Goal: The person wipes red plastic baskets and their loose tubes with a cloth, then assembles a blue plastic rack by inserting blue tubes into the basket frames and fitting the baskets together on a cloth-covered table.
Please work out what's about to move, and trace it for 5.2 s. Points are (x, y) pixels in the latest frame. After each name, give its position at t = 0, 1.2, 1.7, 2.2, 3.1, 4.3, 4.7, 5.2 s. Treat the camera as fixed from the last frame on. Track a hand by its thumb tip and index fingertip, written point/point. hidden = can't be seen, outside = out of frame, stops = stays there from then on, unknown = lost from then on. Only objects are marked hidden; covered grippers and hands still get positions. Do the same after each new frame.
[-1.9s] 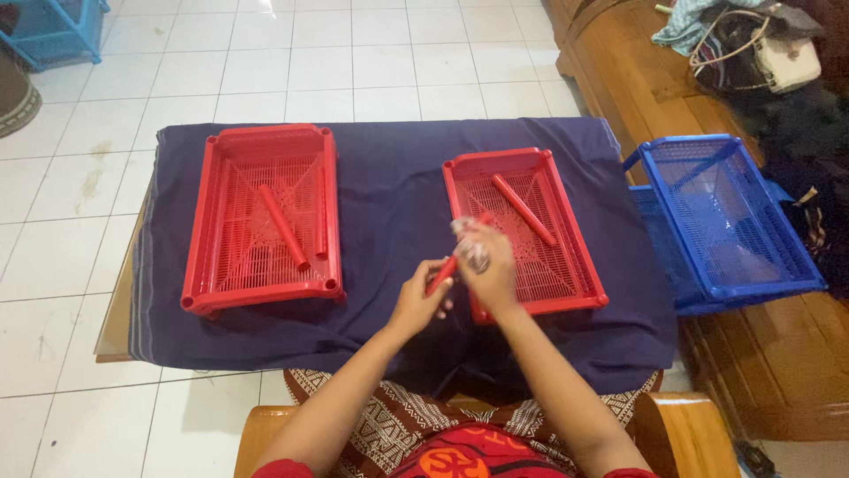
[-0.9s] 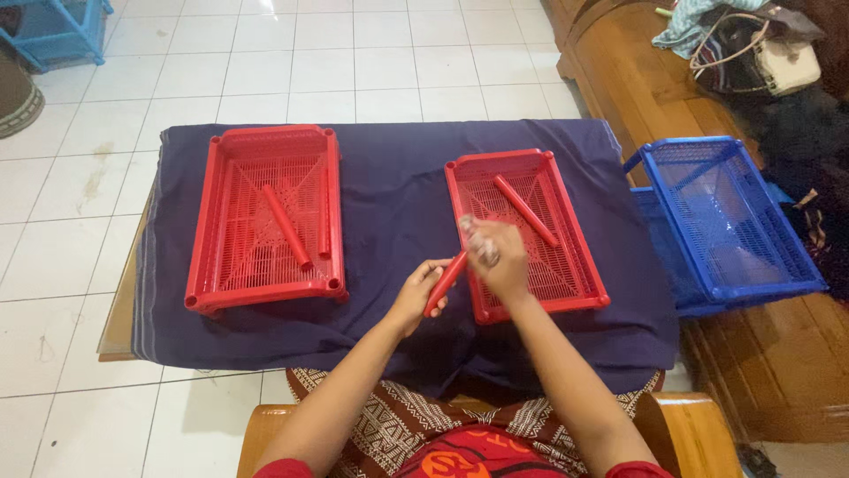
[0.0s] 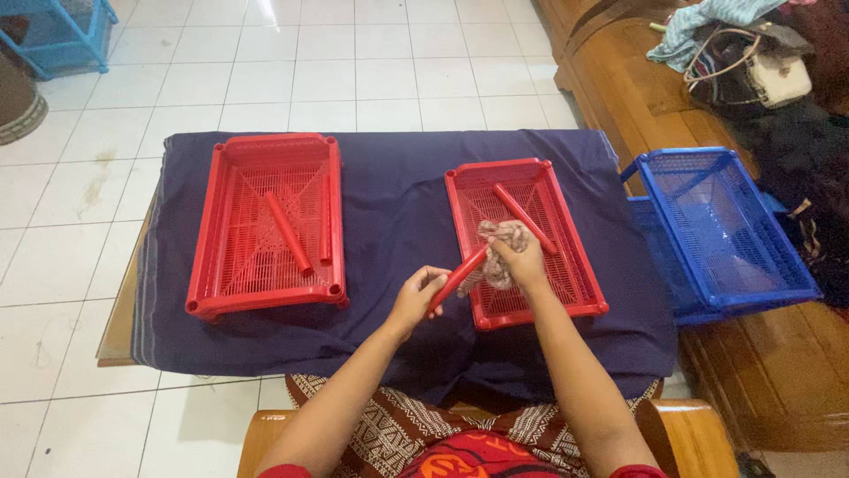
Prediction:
patterned wiping cloth: (500, 252) (441, 282) (455, 253) (489, 240) (465, 248) (500, 228) (463, 264) (511, 238)
red plastic tube: (460, 275) (454, 248) (446, 274) (464, 263) (450, 270) (461, 263) (469, 242) (476, 254)
left hand: (444, 275)/(450, 275) (457, 299)/(450, 275) (449, 295)/(440, 281) (448, 285)/(449, 276) (444, 286)/(441, 264) (452, 285)/(445, 279) (448, 277)/(446, 278) (457, 286)/(454, 287)
right hand: (490, 240)/(496, 227) (431, 292)/(432, 273) (445, 263)/(448, 241) (476, 238)/(486, 230) (454, 248)/(463, 241) (491, 220)/(506, 213) (456, 264)/(493, 230) (504, 227)/(547, 205)

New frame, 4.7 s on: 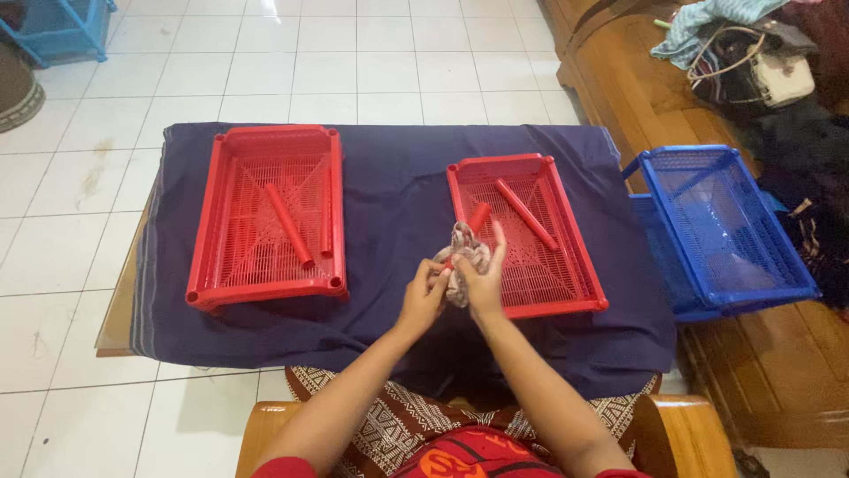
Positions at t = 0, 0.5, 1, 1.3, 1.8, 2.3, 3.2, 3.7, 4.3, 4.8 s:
patterned wiping cloth: (463, 259) (510, 232) (508, 228) (502, 232) (469, 232) (460, 250) (471, 232) (468, 231) (476, 230) (461, 240)
red plastic tube: (468, 236) (476, 249) (473, 255) (460, 264) (459, 268) (454, 274) (460, 270) (458, 267) (463, 267) (455, 269)
left hand: (448, 272)/(445, 273) (457, 281)/(454, 282) (454, 276)/(456, 284) (450, 278)/(451, 276) (454, 287)/(450, 272) (456, 288)/(449, 270) (453, 290)/(447, 274) (449, 280)/(454, 275) stops
right hand: (456, 259)/(492, 224) (503, 222)/(547, 199) (489, 224)/(543, 199) (498, 226)/(524, 200) (463, 232)/(467, 219) (458, 250)/(462, 240) (463, 235)/(469, 226) (461, 230)/(468, 218) (467, 231)/(474, 223) (454, 242)/(460, 231)

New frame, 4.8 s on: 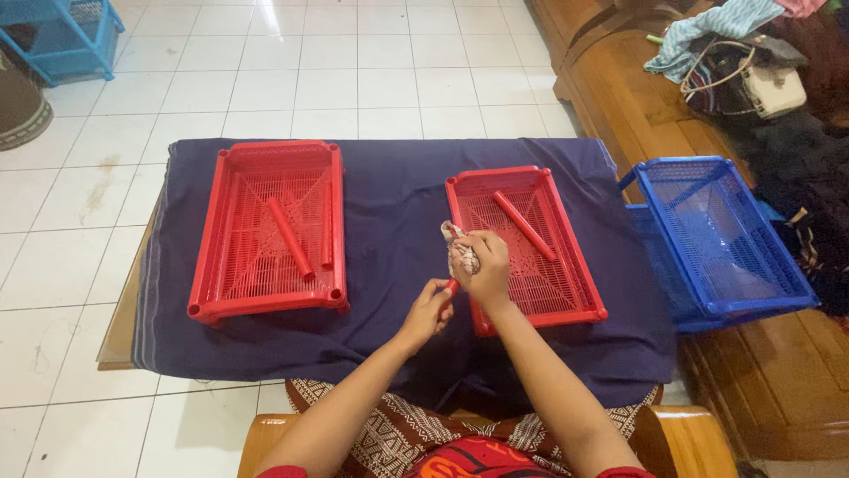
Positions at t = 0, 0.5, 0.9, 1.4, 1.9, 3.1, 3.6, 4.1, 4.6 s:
patterned wiping cloth: (460, 251) (459, 253) (453, 255) (471, 238) (470, 243) (445, 267) (470, 250) (480, 238) (450, 270)
red plastic tube: (455, 280) (452, 284) (449, 282) (459, 277) (459, 279) (444, 294) (460, 287) (462, 280) (465, 264)
right hand: (454, 253)/(460, 242) (451, 255)/(458, 243) (446, 259)/(452, 247) (461, 238)/(469, 230) (465, 246)/(471, 236) (437, 274)/(442, 262) (462, 257)/(470, 246) (472, 242)/(479, 230) (442, 277)/(447, 261)

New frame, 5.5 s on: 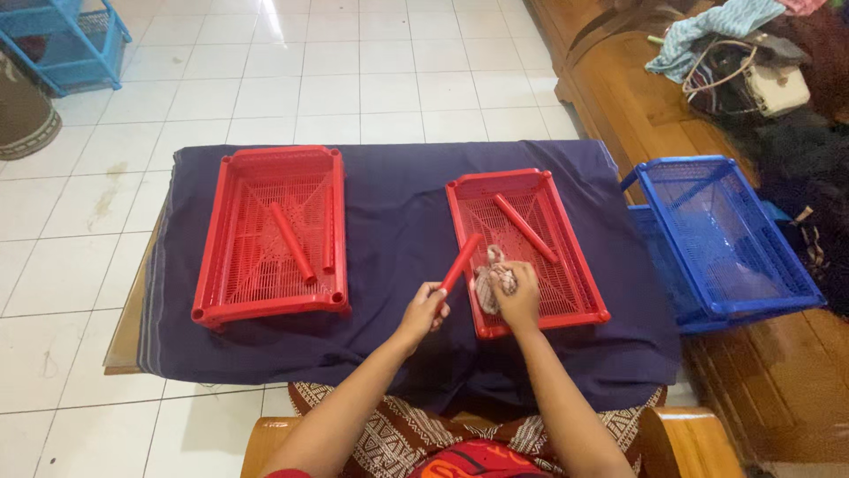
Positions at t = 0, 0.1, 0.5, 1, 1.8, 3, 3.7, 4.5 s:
patterned wiping cloth: (494, 279) (488, 282) (483, 288) (484, 288) (507, 277) (502, 278) (494, 262) (501, 262)
red plastic tube: (458, 267) (458, 267) (365, 219) (309, 240) stops
red plastic tube: (527, 228) (527, 228) (527, 228) (527, 228) (527, 228) (473, 217) (482, 289) (490, 297)
left hand: (442, 291)/(446, 290) (441, 291)/(446, 290) (371, 254)/(355, 236) (360, 258)/(361, 234) (514, 251)/(518, 223) (461, 245)/(458, 229) (469, 313)/(474, 301) (476, 320)/(475, 313)
right hand: (492, 277)/(502, 267) (486, 282)/(494, 272) (480, 285)/(488, 275) (481, 287)/(488, 275) (509, 277)/(529, 262) (506, 278)/(520, 262) (487, 259)/(496, 252) (489, 258)/(496, 254)

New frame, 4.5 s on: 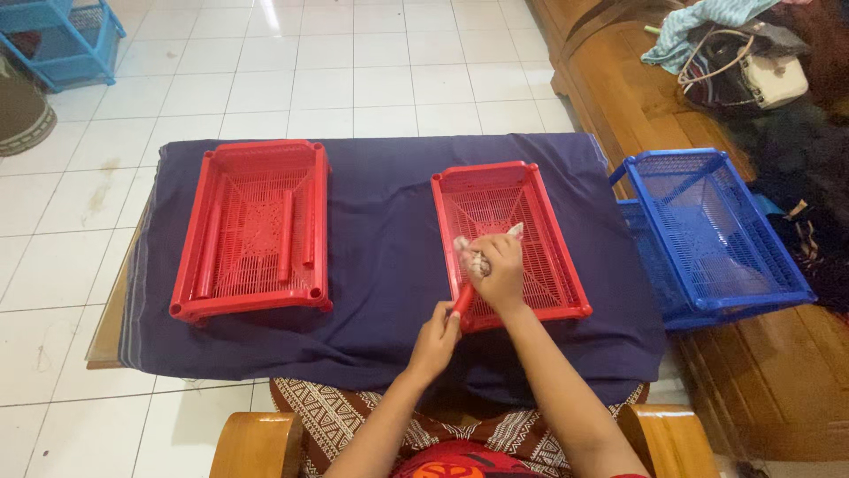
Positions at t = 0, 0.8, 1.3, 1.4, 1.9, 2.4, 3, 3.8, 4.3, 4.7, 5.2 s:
patterned wiping cloth: (476, 258) (472, 271) (478, 263) (471, 270) (480, 253) (520, 244) (458, 240) (472, 254) (498, 242) (466, 265) (453, 273)
red plastic tube: (467, 292) (450, 303) (464, 299) (457, 298) (463, 285) (452, 261) (441, 275) (451, 263) (458, 267) (457, 264) (454, 257)
left hand: (455, 315)/(455, 308) (455, 312)/(447, 296) (460, 313)/(456, 300) (457, 303)/(452, 285) (451, 300)/(449, 294) (431, 278)/(447, 281) (427, 283)/(441, 280) (443, 295)/(439, 276) (442, 294)/(446, 307) (436, 290)/(442, 311) (432, 284)/(435, 306)
right hand: (464, 253)/(471, 249) (437, 291)/(438, 285) (460, 260)/(470, 262) (443, 276)/(456, 274) (478, 246)/(481, 246) (559, 228)/(541, 216) (446, 243)/(452, 229) (461, 258)/(488, 239) (488, 235)/(515, 220) (452, 269)/(479, 241) (439, 270)/(471, 243)

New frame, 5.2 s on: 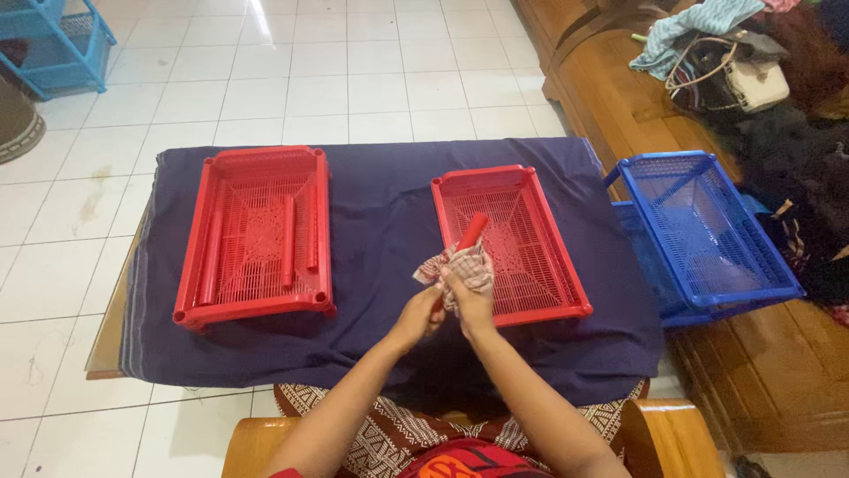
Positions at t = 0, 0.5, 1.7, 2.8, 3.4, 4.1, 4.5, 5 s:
patterned wiping cloth: (459, 272) (501, 245) (515, 243) (456, 281) (443, 287) (475, 245) (505, 242) (485, 223)
red plastic tube: (459, 256) (466, 275) (458, 262) (464, 273) (458, 268) (447, 272) (447, 258) (457, 266)
left hand: (437, 284)/(440, 306) (450, 296)/(454, 315) (430, 297)/(426, 280) (449, 304)/(442, 288) (444, 305)/(437, 292) (442, 290)/(437, 270) (429, 279)/(438, 268) (442, 293)/(448, 286)
right hand: (445, 269)/(476, 242) (485, 239)/(502, 226) (507, 241)/(512, 229) (443, 284)/(451, 268) (430, 289)/(438, 275) (461, 263)/(479, 247) (501, 241)/(510, 230) (471, 222)/(481, 211)

